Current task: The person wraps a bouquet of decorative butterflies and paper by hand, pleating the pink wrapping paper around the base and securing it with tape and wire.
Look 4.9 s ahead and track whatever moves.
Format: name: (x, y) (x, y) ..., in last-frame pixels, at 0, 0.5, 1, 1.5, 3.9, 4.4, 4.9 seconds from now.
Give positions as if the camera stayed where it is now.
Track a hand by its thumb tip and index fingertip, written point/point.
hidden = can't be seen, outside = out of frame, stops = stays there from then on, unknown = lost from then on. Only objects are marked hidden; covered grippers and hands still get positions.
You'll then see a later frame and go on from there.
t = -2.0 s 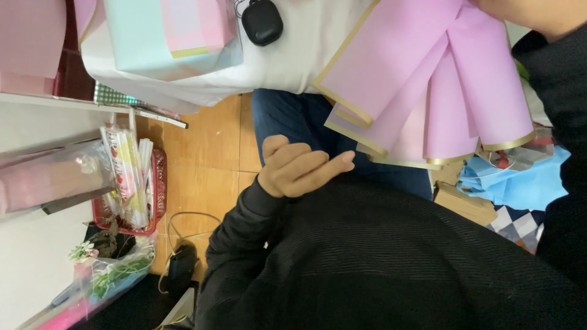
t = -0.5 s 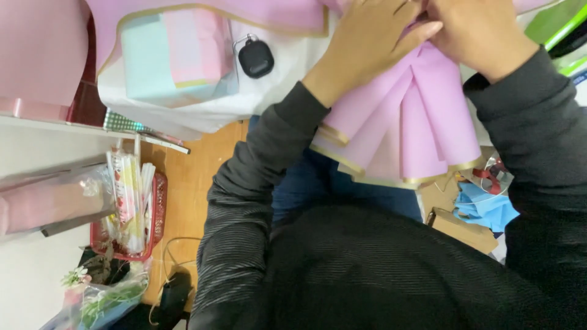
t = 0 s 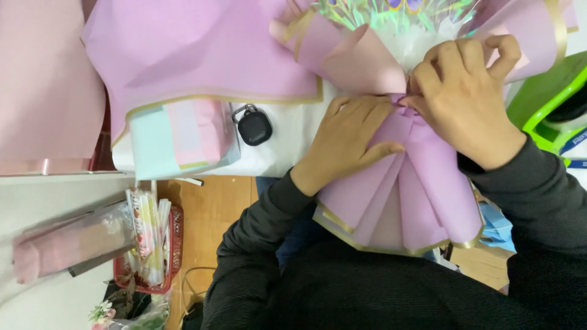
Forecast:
butterfly bouquet in pink pleated paper: (405, 99) (408, 102) (410, 98) (414, 113) hidden hidden hidden
left hand: (401, 149)/(394, 107) (399, 172)/(405, 106) (407, 170)/(404, 108) (402, 176)/(408, 104) unknown
right hand: (402, 94)/(425, 80) (424, 76)/(424, 84) (426, 108)/(423, 103) (420, 104)/(436, 112) (498, 240)/(498, 251) (357, 182)/(357, 183) (355, 193)/(355, 193)

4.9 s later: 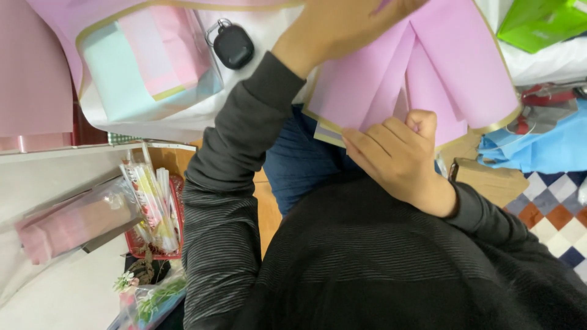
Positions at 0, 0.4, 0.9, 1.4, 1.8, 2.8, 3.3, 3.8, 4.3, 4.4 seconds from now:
butterfly bouquet in pink pleated paper: hidden (409, 0) (406, 1) (405, 6) (410, 4) (414, 15) (413, 12) outside outside outside
right hand: (348, 132)/(348, 133) (551, 133)/(521, 145) (447, 133)/(450, 155) (492, 188)/(471, 161) (367, 129)/(340, 135) (516, 170)/(492, 153) (479, 167)/(461, 152) outside outside outside

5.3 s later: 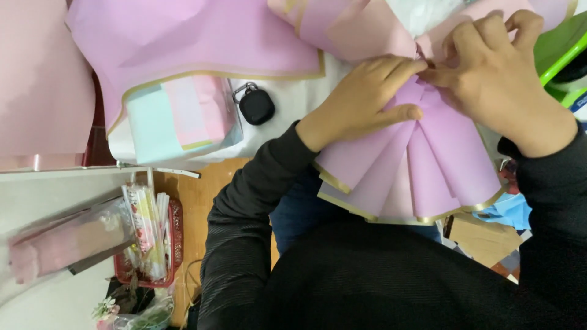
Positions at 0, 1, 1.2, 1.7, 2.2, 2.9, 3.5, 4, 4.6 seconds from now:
butterfly bouquet in pink pleated paper: (420, 66) (427, 67) (429, 63) (440, 57) (444, 47) (439, 50) (439, 50) (446, 48) (448, 46)
strip of clear tape: hidden hidden hidden hidden hidden (573, 121) (526, 143) (526, 134) (527, 124)
left hand: (421, 116)/(420, 66) (425, 110)/(426, 70) (423, 107)/(429, 66) (424, 107)/(432, 66) (421, 109)/(433, 60) (414, 105)/(428, 60) (413, 103)/(426, 60) (419, 104)/(434, 60) (420, 101)/(433, 58)

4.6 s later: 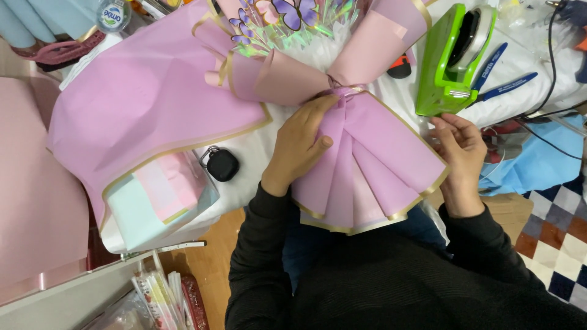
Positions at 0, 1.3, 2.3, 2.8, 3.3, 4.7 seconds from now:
strip of clear tape: (444, 119) (445, 116) (460, 130) (467, 131) (456, 126) (459, 131)
right hand: (440, 124)/(444, 117) (433, 119)/(432, 125) (474, 138)/(480, 149) (483, 146)/(487, 151) (454, 152)/(460, 133) (461, 110)/(453, 119)

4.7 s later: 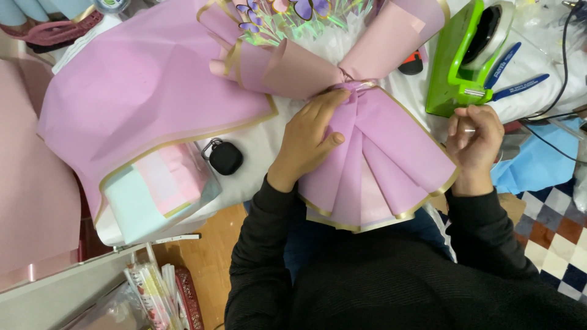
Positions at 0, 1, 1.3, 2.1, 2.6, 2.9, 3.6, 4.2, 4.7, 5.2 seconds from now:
butterfly bouquet in pink pleated paper: (350, 84) (342, 85) (337, 84) (333, 90) (339, 92) stops
strip of clear tape: (468, 126) (453, 85) (342, 90) (332, 101) (319, 95) (338, 105) (359, 110) (365, 109) (355, 114) (329, 108)
left hand: (343, 137)/(348, 93) (344, 135)/(345, 91) (357, 143)/(341, 91) (362, 159)/(338, 104) (364, 150)/(347, 97) (343, 119)/(347, 112) (331, 108)/(339, 75) (336, 109)/(339, 75) (332, 108)/(335, 72) (343, 113)/(334, 74)
right hand: (471, 106)/(462, 114) (455, 105)/(437, 78) (347, 101)/(330, 92) (345, 101)/(329, 101) (324, 103)/(306, 91) (339, 98)/(320, 96) (387, 111)/(384, 103) (393, 110)/(386, 97) (356, 112)/(349, 91) (353, 113)/(350, 106)

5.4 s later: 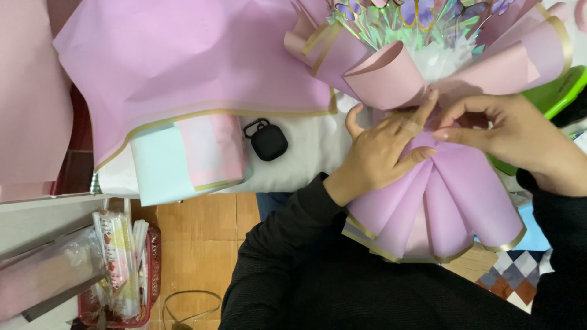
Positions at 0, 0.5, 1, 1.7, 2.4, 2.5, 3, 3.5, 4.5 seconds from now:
strip of clear tape: (429, 131) (421, 110) (398, 110) (391, 109) (387, 112) (385, 106) (382, 113) (391, 114) (427, 109)
left hand: (434, 150)/(428, 98) (439, 169)/(428, 112) (442, 178)/(427, 115) (442, 180)/(421, 127) (443, 182)/(427, 116) (444, 182)/(427, 119) (447, 183)/(430, 121) (447, 182)/(425, 131) (446, 183)/(434, 117)
right hand: (440, 140)/(439, 134) (434, 117)/(429, 113) (408, 106)/(411, 106) (399, 102)/(413, 101) (395, 106)/(403, 105) (393, 104)/(400, 105) (389, 107)/(411, 111) (396, 98)/(416, 109) (447, 110)/(455, 101)

